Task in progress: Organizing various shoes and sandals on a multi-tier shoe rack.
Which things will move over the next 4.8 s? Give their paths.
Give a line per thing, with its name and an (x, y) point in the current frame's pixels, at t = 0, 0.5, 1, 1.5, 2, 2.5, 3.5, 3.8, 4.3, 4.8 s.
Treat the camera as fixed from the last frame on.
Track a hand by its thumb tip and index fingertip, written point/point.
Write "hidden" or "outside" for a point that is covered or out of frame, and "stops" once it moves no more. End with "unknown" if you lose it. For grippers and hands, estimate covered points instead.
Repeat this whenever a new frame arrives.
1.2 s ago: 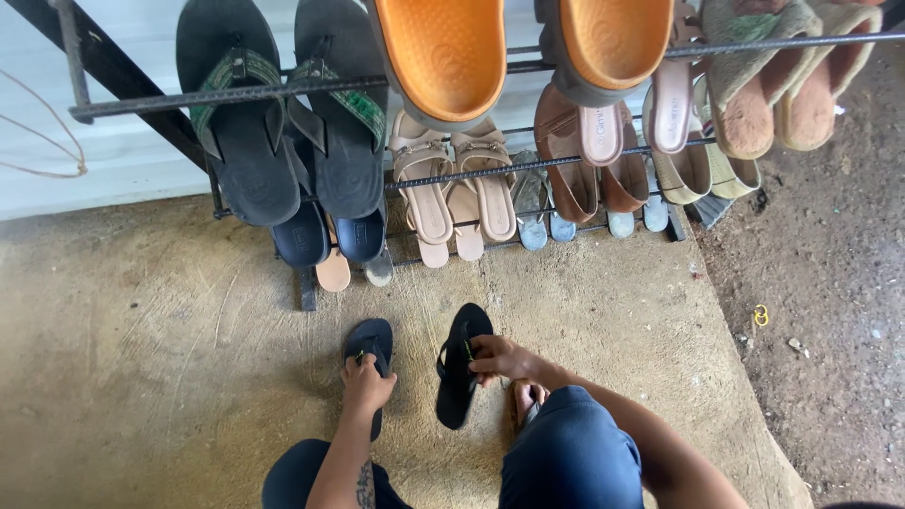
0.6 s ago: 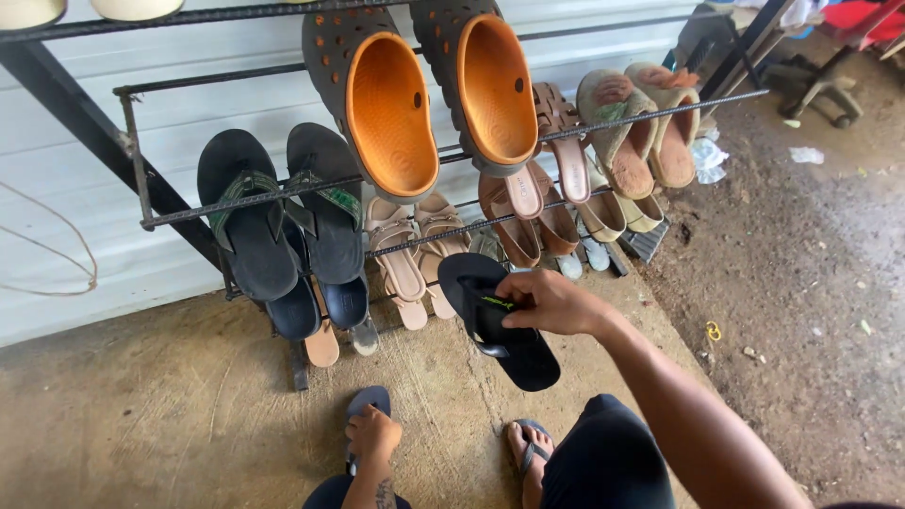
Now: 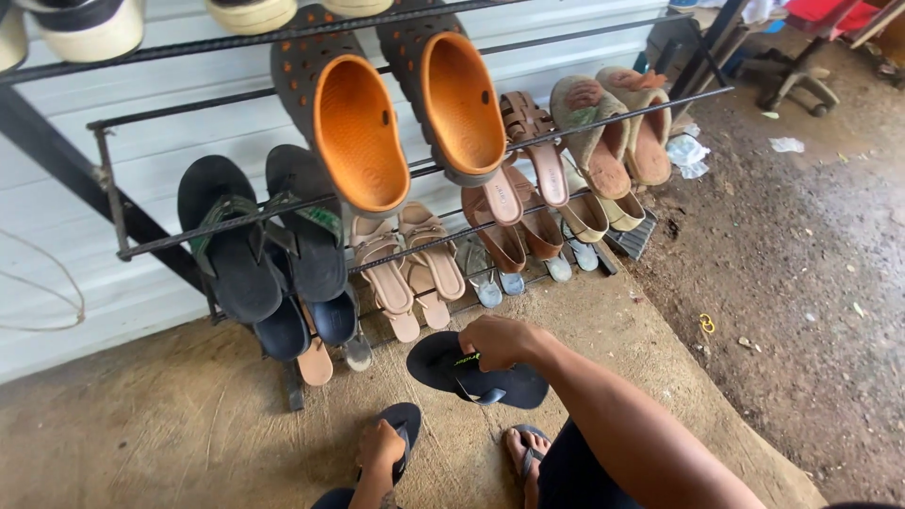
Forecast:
black flip-flop with thin strap: (394, 441) (404, 428) (417, 423) (416, 419) (426, 412) stops
black flip-flop with thin strap: (477, 370) (491, 357) (491, 357) (479, 362) (481, 379) stops
black flip-flop with wide green strap: (228, 238) (228, 238) (228, 238) (228, 238) (228, 238) (228, 238) (239, 224) (242, 226) (240, 236) (238, 226)
left hand: (389, 434)/(378, 425) (403, 409)/(391, 400) (412, 415)/(400, 396) (422, 402)/(408, 391) (363, 347)/(360, 343) (275, 247)/(269, 245) (325, 252)/(305, 238) (322, 236)/(302, 226) (282, 244)/(259, 237) (286, 258)/(249, 230)
right hand: (488, 363)/(472, 351) (505, 360)/(502, 345) (510, 364)/(504, 351) (482, 370)/(480, 361) (454, 356)/(443, 338) (415, 320)/(411, 304) (462, 301)/(459, 281) stops

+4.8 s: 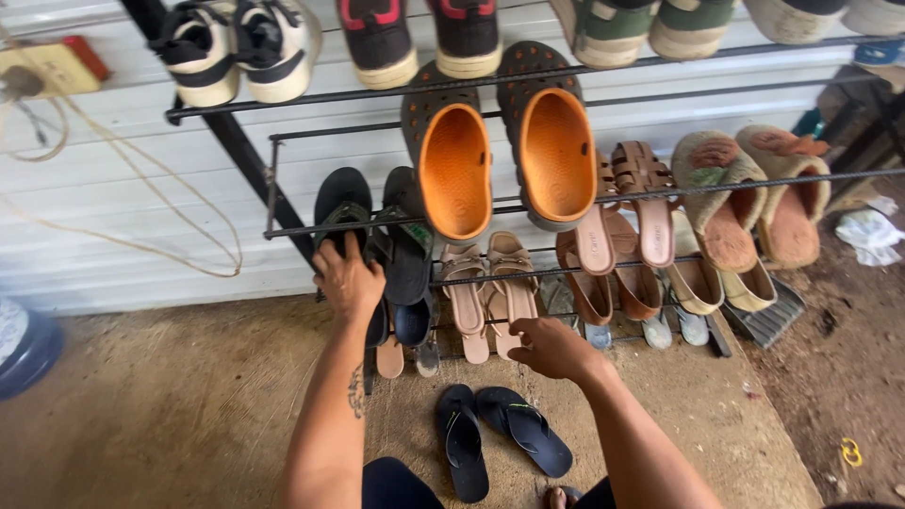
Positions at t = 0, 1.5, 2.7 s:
black flip-flop with wide green strap: (344, 230) (326, 321) (311, 150)
left hand: (372, 266)/(349, 236) (349, 381)/(324, 354) (344, 212)/(328, 187)
right hand: (510, 352)/(513, 331) (505, 354)/(510, 334) (574, 333)/(582, 317)

